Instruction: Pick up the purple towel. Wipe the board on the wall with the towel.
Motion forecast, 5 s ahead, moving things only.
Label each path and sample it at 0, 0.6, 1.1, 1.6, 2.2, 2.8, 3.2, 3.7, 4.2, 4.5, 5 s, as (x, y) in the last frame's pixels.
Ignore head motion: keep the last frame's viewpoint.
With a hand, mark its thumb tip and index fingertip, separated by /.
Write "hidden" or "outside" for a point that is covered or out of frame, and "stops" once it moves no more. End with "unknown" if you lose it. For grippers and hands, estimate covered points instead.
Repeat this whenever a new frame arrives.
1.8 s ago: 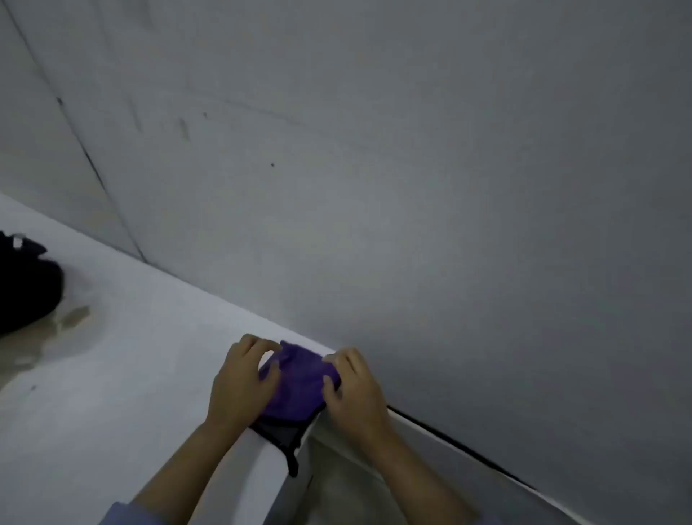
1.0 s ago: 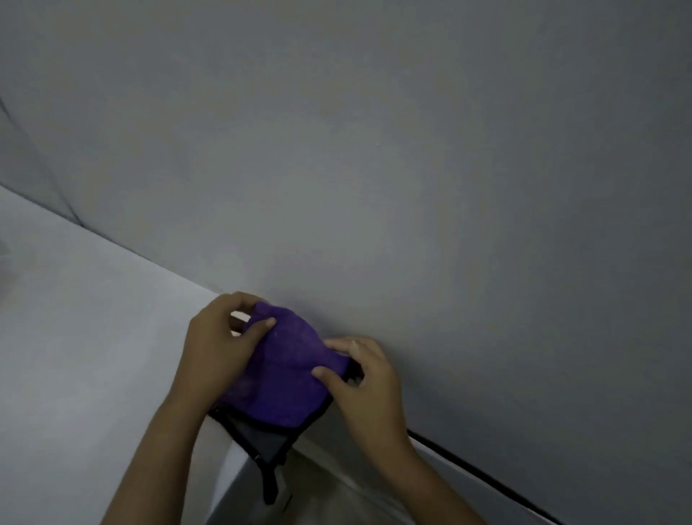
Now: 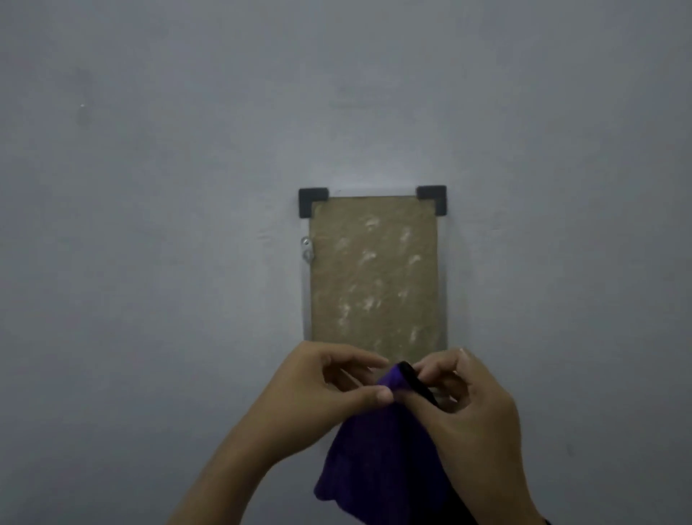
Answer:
purple towel with black trim: (387, 455) (348, 401) (405, 217) (402, 250) (440, 315) (448, 330) (409, 297) (435, 364) (397, 312) (436, 386) (440, 419)
left hand: (392, 392)/(393, 364) (355, 344)/(359, 344) (333, 343)/(322, 242) (329, 344)/(314, 240) (329, 339)/(314, 240) (330, 342)/(315, 239) (323, 387)/(314, 280) (325, 387)/(314, 280) (328, 381)/(317, 278) (325, 384)/(320, 281) (327, 427)/(323, 319)
right hand: (385, 393)/(417, 385) (308, 402)/(368, 324) (423, 235)/(416, 202) (416, 260)/(406, 239) (420, 244)/(411, 234) (430, 255)/(423, 241) (424, 310)/(415, 291) (424, 297)/(416, 281) (410, 322)/(397, 304) (423, 318)/(415, 297) (427, 344)/(421, 329)

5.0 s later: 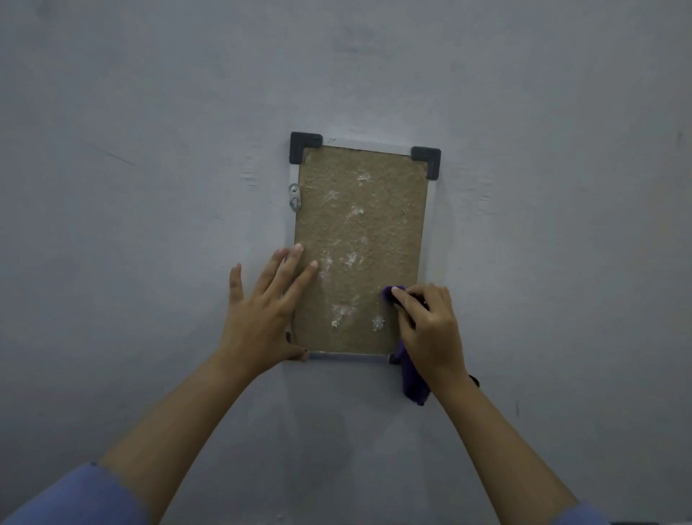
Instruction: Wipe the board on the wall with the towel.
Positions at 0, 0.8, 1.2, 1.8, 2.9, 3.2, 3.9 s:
purple towel with black trim: (410, 373) (396, 384) (387, 386) (404, 392) (405, 340) (399, 344) (416, 326)
left hand: (300, 374)/(306, 269) (302, 370)/(307, 267) (301, 371)/(307, 268) (301, 371)/(307, 268) (297, 366)/(307, 268) (296, 343)/(312, 241) (294, 337)/(313, 242)
right hand: (405, 304)/(401, 289) (398, 316)/(393, 304) (388, 326)/(380, 316) (405, 320)/(395, 312) (410, 271)/(406, 261) (402, 284)/(399, 267) (412, 251)/(407, 246)

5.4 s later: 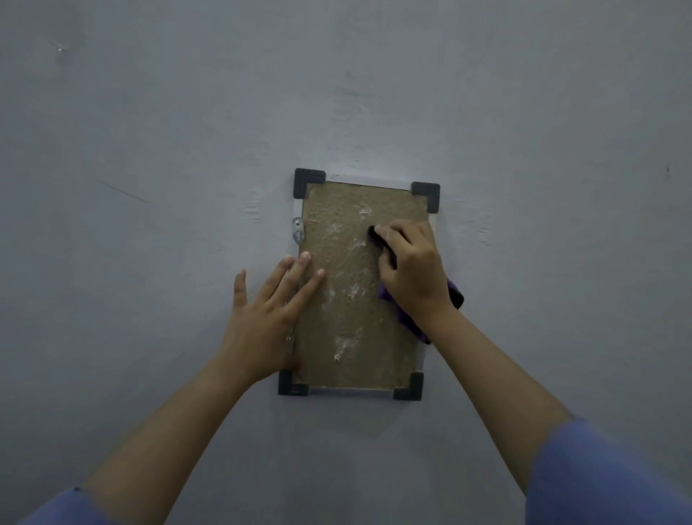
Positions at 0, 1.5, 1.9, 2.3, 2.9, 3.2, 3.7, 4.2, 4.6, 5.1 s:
purple towel with black trim: (402, 312) (411, 458) (356, 466) (323, 463) (335, 331) (345, 351) (341, 356) (342, 329) (337, 325) (352, 351)
left hand: (297, 364)/(314, 274) (318, 394)/(302, 303) (347, 368)/(362, 349) (334, 402)/(340, 344) (324, 341)/(335, 317) (317, 355)/(342, 351) (330, 352)/(342, 346) (341, 338)/(351, 329) (325, 330)/(340, 321) (335, 347)/(349, 343)
right hand: (392, 249)/(385, 230) (395, 388)/(377, 376) (373, 377)/(358, 360) (345, 361)/(334, 348) (392, 327)/(416, 289) (391, 327)/(417, 290) (390, 327)/(415, 290) (390, 327)/(416, 291) (390, 328)/(416, 291) (388, 374)/(416, 295)

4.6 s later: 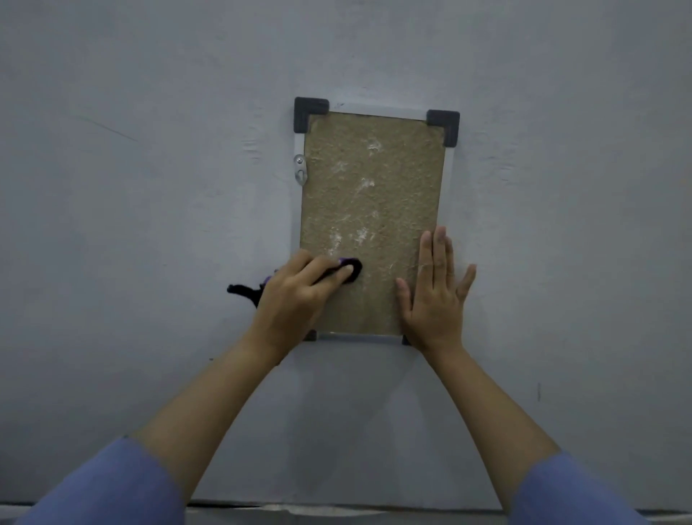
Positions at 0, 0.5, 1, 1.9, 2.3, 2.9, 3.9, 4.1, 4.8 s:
purple towel with black trim: (344, 271) (360, 296) (347, 291) (302, 341) (298, 325) (310, 322) (339, 317) (314, 339) (309, 277)
left hand: (331, 275)/(347, 266) (341, 292)/(357, 289) (327, 288)/(342, 288) (327, 260)/(336, 244) (321, 246)/(331, 229) (334, 240)/(347, 225) (353, 242)/(367, 224) (352, 259)/(366, 252) (331, 193)/(337, 183)
right hand: (400, 274)/(429, 236) (397, 321)/(429, 239) (392, 333)/(426, 238) (391, 334)/(427, 237) (390, 335)/(425, 237) (391, 334)/(428, 235) (391, 333)/(428, 235) (394, 334)/(428, 235) (401, 307)/(442, 200)

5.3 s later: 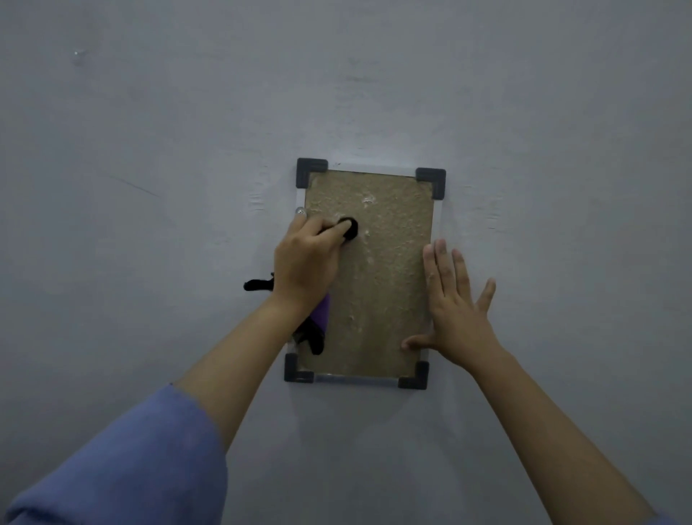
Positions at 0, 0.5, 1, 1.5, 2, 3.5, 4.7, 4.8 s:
purple towel with black trim: (316, 316) (325, 322) (324, 323) (278, 302) (308, 295) (330, 297) (312, 306) (295, 308)
left hand: (339, 235)/(344, 224) (342, 243)/(351, 227) (364, 250)/(377, 238) (318, 227)/(322, 217) (330, 213)/(333, 203) (371, 231)/(381, 221) (345, 233)/(354, 223) (340, 241)/(351, 231)
right hand: (396, 348)/(432, 247) (395, 348)/(433, 248) (397, 345)/(432, 246) (394, 345)/(433, 247) (394, 345)/(432, 245) (411, 335)/(439, 239) stops

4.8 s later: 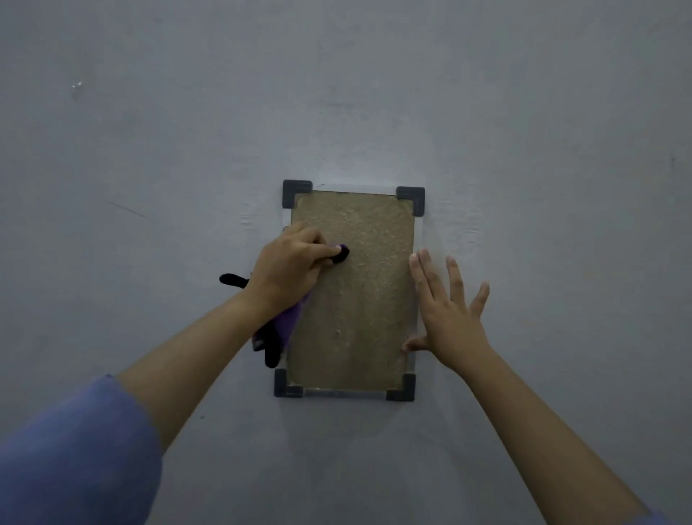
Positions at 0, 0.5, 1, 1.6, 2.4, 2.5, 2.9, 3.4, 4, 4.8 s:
purple towel with black trim: (281, 324) (293, 324) (273, 430) (278, 343) (289, 424) (295, 419) (318, 348) (318, 373) (327, 376) (326, 418)
left hand: (324, 258)/(335, 248) (315, 246)/(320, 231) (317, 353)/(331, 345) (318, 271)/(325, 255) (343, 359)/(361, 348) (345, 351)/(361, 338) (353, 278)/(360, 261) (356, 305)/(368, 292) (370, 313)/(385, 299) (364, 353)/(381, 340)
right hand: (395, 348)/(420, 256) (393, 347)/(420, 254) (393, 350)/(416, 256) (394, 349)/(417, 256) (393, 349)/(417, 256) (394, 348)/(417, 255) (396, 349)/(416, 256) (398, 350)/(422, 254) (399, 348)/(426, 254) (400, 328)/(424, 251)

